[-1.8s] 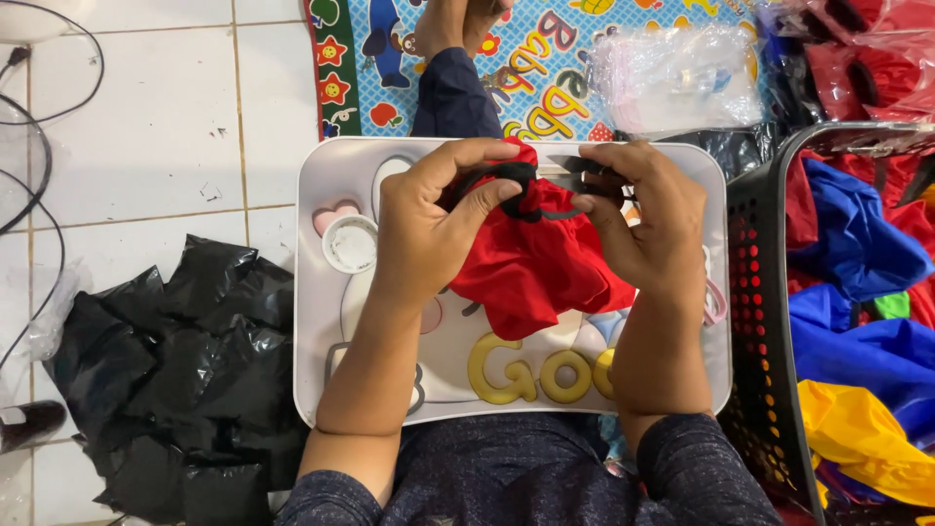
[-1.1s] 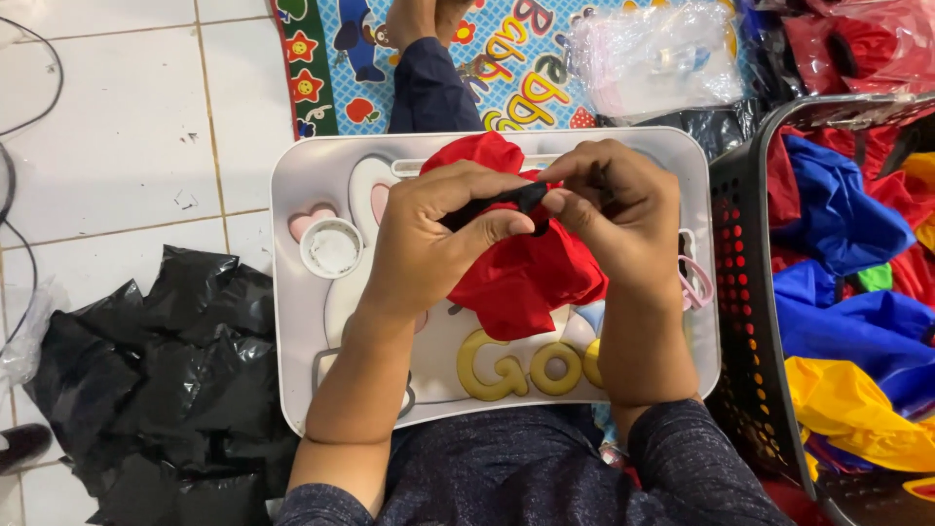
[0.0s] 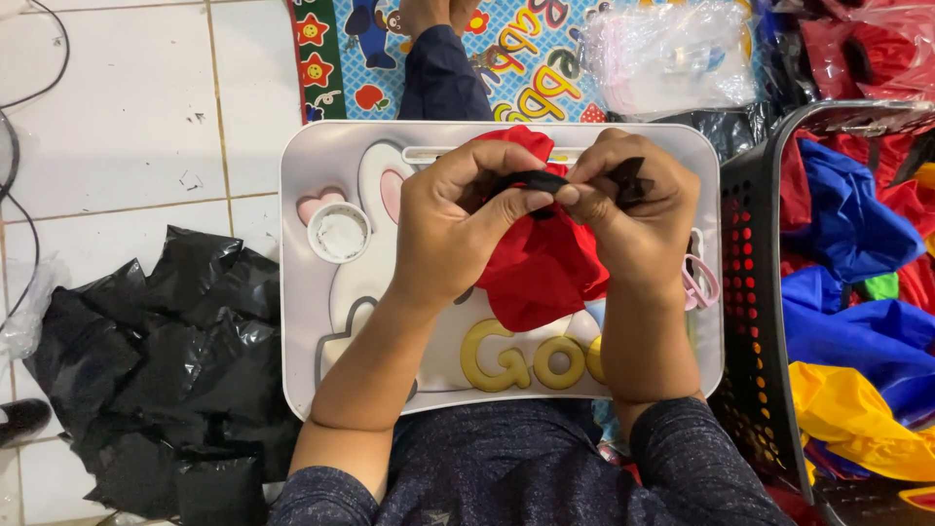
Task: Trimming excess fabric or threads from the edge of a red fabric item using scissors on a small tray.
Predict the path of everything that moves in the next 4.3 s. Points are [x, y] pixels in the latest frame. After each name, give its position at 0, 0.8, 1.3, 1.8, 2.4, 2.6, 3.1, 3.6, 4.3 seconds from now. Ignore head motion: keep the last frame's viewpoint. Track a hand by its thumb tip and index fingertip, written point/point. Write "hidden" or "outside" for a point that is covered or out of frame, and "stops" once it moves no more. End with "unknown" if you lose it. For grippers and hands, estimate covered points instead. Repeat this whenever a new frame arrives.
black thread snips: [628, 181] [558, 173] [561, 172] [551, 172] [578, 166] [554, 172] [576, 168] [553, 171] [573, 165]
left hand: [549, 192]/[541, 169] [513, 167]/[509, 159] [505, 169]/[512, 160] [504, 164]/[510, 160] [506, 162]/[504, 156] [508, 165]/[507, 158] [513, 165]/[506, 159] [508, 161]/[502, 150] [510, 158]/[501, 149]
right hand: [558, 183]/[580, 178] [548, 183]/[558, 145] [551, 185]/[562, 149] [543, 185]/[555, 149] [558, 180]/[571, 136] [537, 183]/[548, 144] [561, 177]/[565, 147] [536, 181]/[548, 152] [547, 175]/[561, 146]

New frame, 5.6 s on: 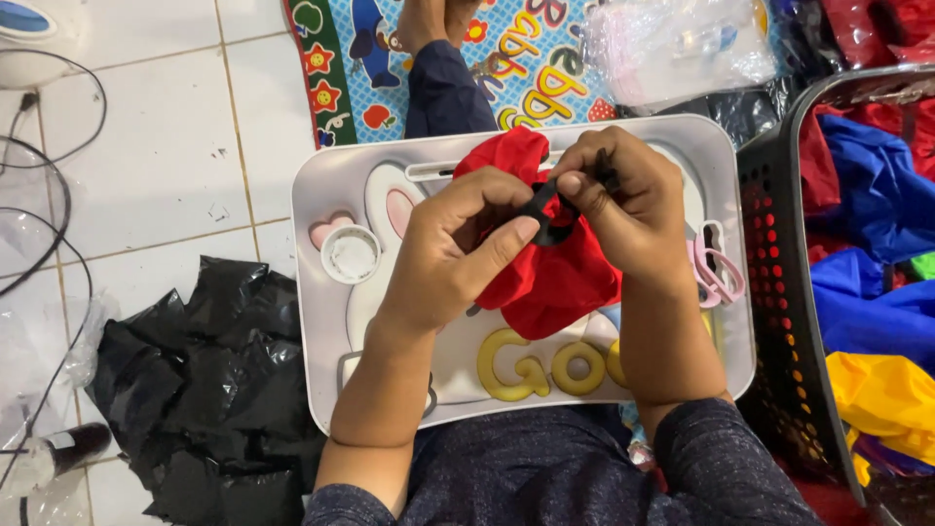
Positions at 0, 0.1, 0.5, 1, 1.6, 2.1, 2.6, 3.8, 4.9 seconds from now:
red fabric cover with black trim: [544, 263] [544, 264] [532, 261] [511, 242] [512, 238] [514, 224] [509, 220] [516, 190] [509, 198]
black thread snips: [605, 172] [593, 176] [583, 137] [572, 160] [537, 174] [572, 164] [552, 175] [524, 180] [525, 175]
left hand: [536, 227]/[542, 215] [527, 221]/[538, 210] [506, 218]/[490, 214] [482, 190]/[479, 158] [494, 192]/[486, 161] [491, 193]/[486, 142] [499, 182]/[491, 149] stops
right hand: [561, 169]/[557, 173] [554, 177]/[549, 183] [591, 166]/[590, 132] [557, 184]/[575, 138] [531, 190]/[547, 155] [559, 182]/[581, 139] [534, 192]/[565, 154] [512, 198]/[537, 161] [519, 189]/[538, 158]

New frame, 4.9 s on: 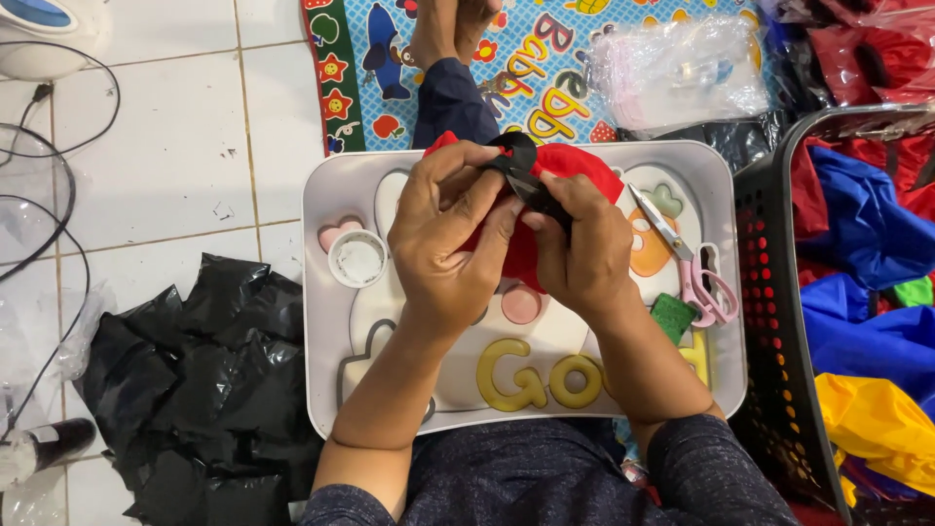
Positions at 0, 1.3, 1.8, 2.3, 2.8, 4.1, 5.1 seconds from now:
red fabric cover with black trim: [523, 215] [528, 226] [527, 235] [528, 236] [526, 246] [547, 287] [547, 280]
black thread snips: [538, 194] [598, 219] [591, 223] [589, 191] [565, 202] [599, 235] [615, 227]
left hand: [513, 203]/[513, 171] [529, 212]/[522, 199] [538, 223]/[537, 205] [516, 207]/[526, 186] [520, 211]/[522, 194] [531, 227]/[530, 237] [542, 228]/[533, 211]
right hand: [532, 207]/[551, 179] [550, 213]/[566, 213] [550, 217]/[568, 206] [579, 211]/[594, 174] [560, 221]/[571, 190] [552, 235]/[549, 231] [574, 206]/[578, 200]

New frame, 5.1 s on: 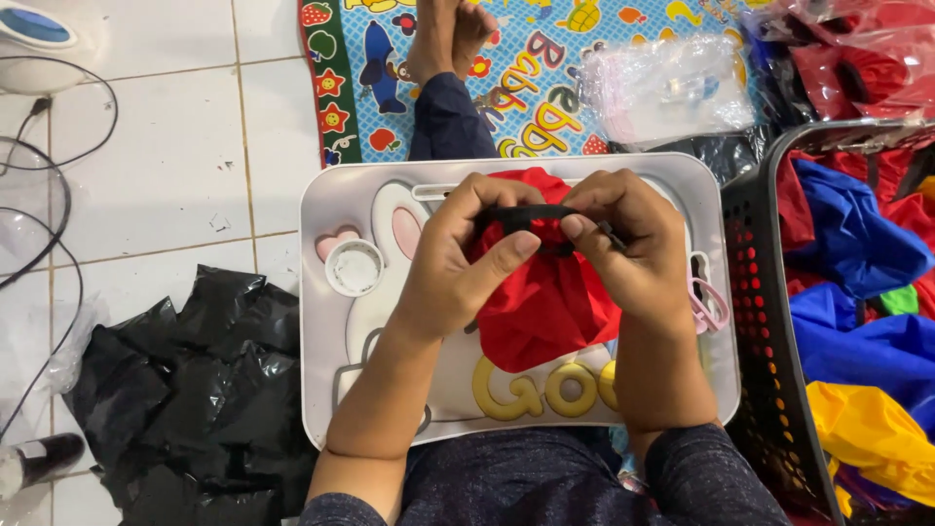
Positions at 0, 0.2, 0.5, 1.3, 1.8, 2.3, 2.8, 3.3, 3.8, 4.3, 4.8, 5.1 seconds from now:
red fabric cover with black trim: [544, 286] [541, 283] [536, 286] [527, 282] [523, 283] [533, 278] [539, 284] [536, 303] [532, 294] stops
black thread snips: [609, 235] [618, 233] [598, 230] [549, 217] [546, 219] [610, 194] [600, 222] [627, 215] [622, 202] [564, 226] stops
left hand: [539, 236]/[530, 220] [521, 223]/[526, 215] [515, 224]/[524, 216] [507, 213]/[522, 204] [506, 212]/[520, 204] [519, 229]/[528, 208] [514, 240]/[520, 227] [522, 239]/[537, 235] [509, 215]/[518, 211] stops
right hand: [570, 215]/[573, 209] [573, 221]/[576, 216] [556, 221]/[562, 211] [534, 232]/[542, 194] [536, 232]/[541, 197] [618, 216]/[607, 180] [565, 241]/[577, 231] [587, 223]/[590, 229] [611, 222]/[615, 188] [552, 231]/[559, 201] stops

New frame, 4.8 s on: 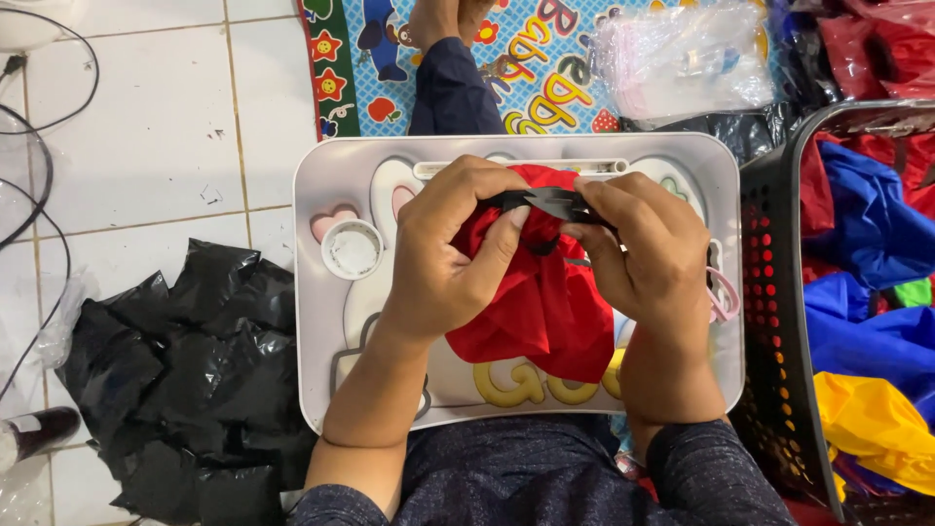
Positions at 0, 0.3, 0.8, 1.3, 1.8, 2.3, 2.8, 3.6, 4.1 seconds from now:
black thread snips: [574, 206] [571, 203] [572, 203] [570, 202] [575, 205] [624, 188] [631, 202] [626, 192] [635, 189]
left hand: [525, 205]/[540, 195] [518, 200]/[534, 193] [521, 202]/[536, 192] [524, 201]/[533, 190] [523, 201]/[536, 193] [527, 207]/[540, 199] [527, 212]/[548, 211] [533, 219]/[557, 209] [539, 220]/[562, 207]
right hand: [566, 215]/[574, 179] [562, 211]/[573, 180] [559, 216]/[571, 174] [555, 208]/[566, 170] [556, 213]/[568, 179] [610, 210]/[617, 171] [577, 219]/[588, 207] [580, 216]/[585, 199] [587, 208]/[593, 194]

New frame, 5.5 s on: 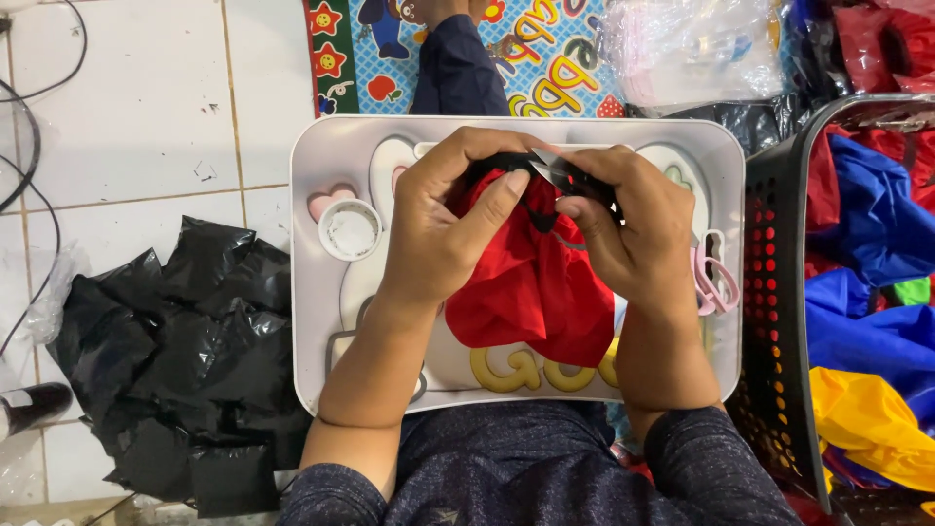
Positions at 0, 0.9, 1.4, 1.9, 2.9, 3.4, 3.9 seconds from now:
black thread snips: [576, 178] [580, 182] [582, 183] [574, 181] [568, 184] [645, 196] [618, 200]
left hand: [522, 184]/[525, 161] [522, 192]/[532, 168] [524, 191]/[528, 167] [526, 196]/[534, 169] [528, 203]/[539, 171] [542, 204]/[549, 191] [541, 207]/[538, 196]
right hand: [554, 199]/[569, 159] [555, 205]/[576, 162] [563, 199]/[583, 170] [556, 198]/[581, 163] [557, 198]/[573, 165] [596, 194]/[607, 150] [579, 206]/[579, 200]

